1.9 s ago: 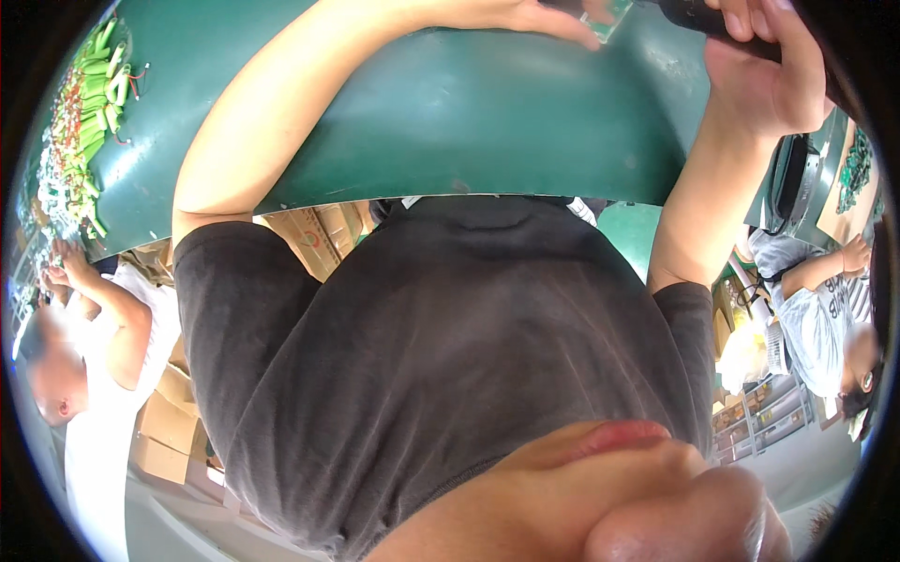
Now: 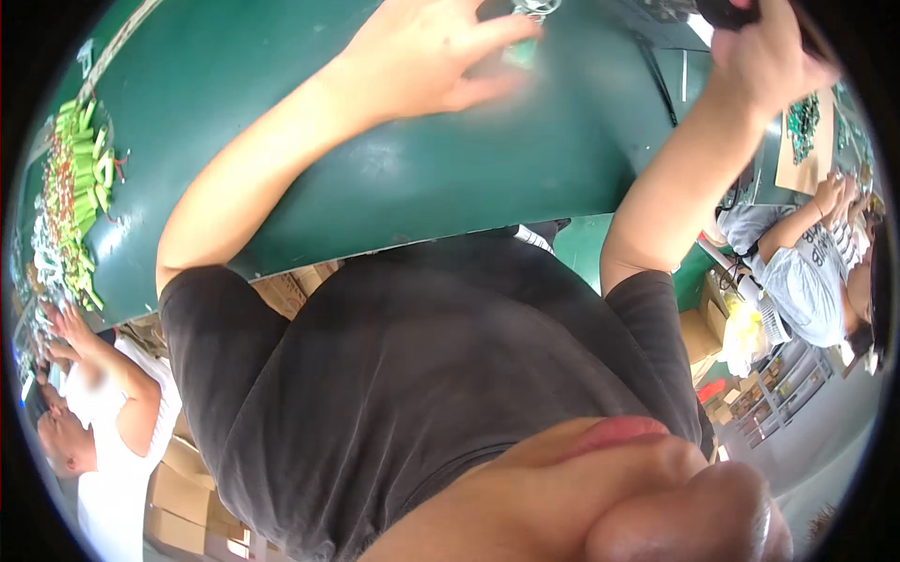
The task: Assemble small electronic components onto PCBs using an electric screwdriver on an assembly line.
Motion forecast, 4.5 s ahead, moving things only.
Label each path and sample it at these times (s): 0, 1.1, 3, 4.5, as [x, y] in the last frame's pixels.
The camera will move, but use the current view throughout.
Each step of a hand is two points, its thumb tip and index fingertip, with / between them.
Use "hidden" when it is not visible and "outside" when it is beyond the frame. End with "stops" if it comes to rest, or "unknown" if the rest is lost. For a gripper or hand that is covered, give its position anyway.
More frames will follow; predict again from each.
black electric screwdriver: hidden outside [734, 49] [630, 2]
left hand: [517, 71]/[531, 34] [512, 72]/[525, 38] [498, 72]/[506, 34] [507, 61]/[508, 38]

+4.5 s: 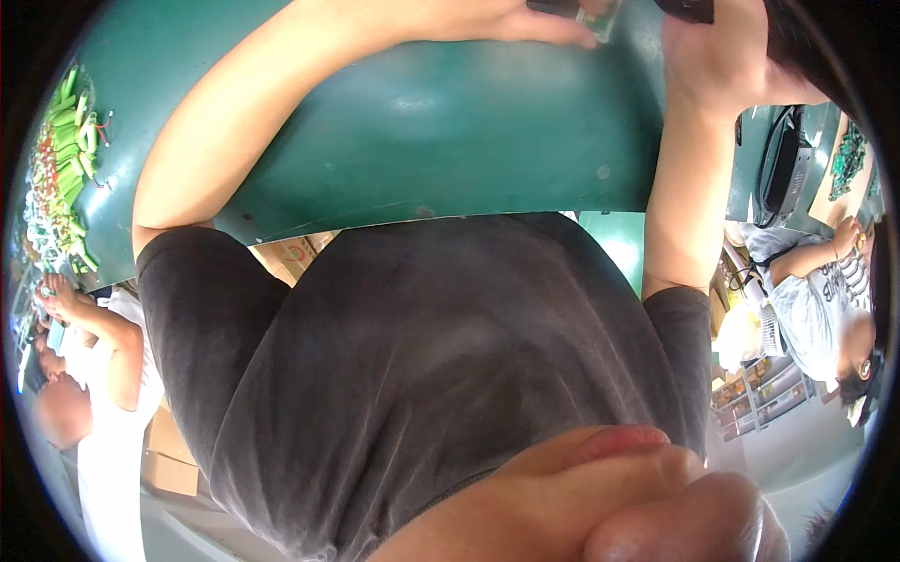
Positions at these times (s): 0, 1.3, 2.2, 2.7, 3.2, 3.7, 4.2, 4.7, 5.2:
black electric screwdriver: [766, 28] hidden hidden hidden hidden [800, 41] hidden hidden [806, 51]
white housing with green PCB: hidden hidden outside outside [604, 1] [604, 3] [599, 2] outside outside

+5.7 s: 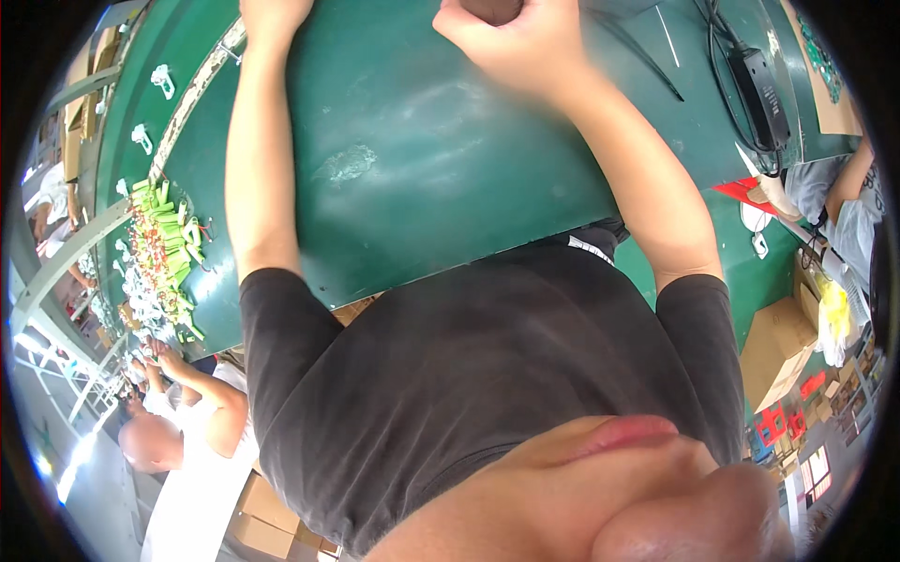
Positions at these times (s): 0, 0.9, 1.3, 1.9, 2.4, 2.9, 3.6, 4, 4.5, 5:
black electric screwdriver: [492, 8] outside outside outside outside outside outside outside outside outside
left hand: outside outside [421, 198]/[432, 183] [559, 315]/[570, 302] [490, 362]/[495, 348] [467, 325]/[470, 307] [467, 344]/[468, 324] [471, 332]/[471, 311] [444, 324]/[442, 300] [447, 333]/[444, 306]
right hand: [452, 3]/outside outside outside outside outside outside outside stops

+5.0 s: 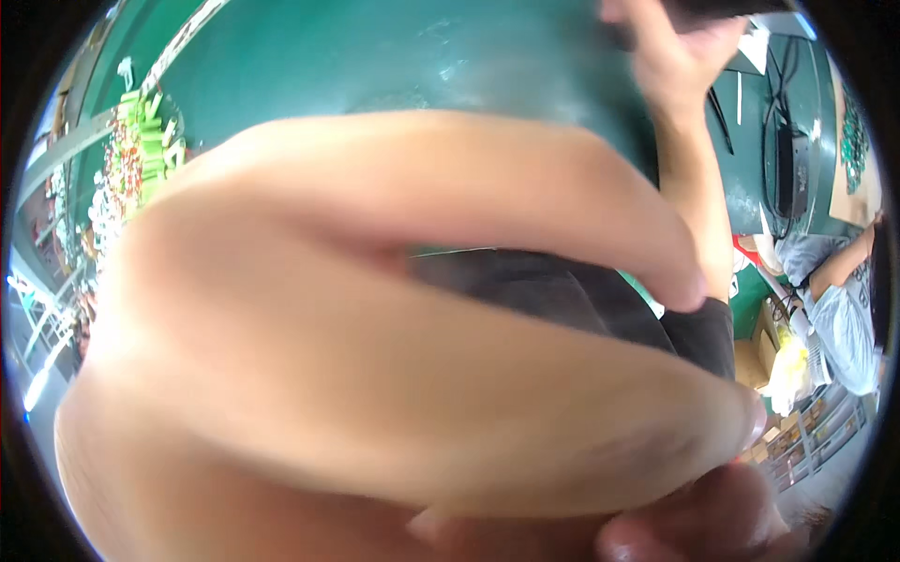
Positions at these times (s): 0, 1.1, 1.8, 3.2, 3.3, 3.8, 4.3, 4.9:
black electric screwdriver: [703, 11] outside outside outside outside outside [737, 3] [730, 0]
left hand: [459, 316]/[466, 289] [543, 324]/[574, 300] [589, 282]/[673, 288] [172, 15]/[168, 24] [182, 7]/[174, 15] outside outside [147, 48]/[132, 49]

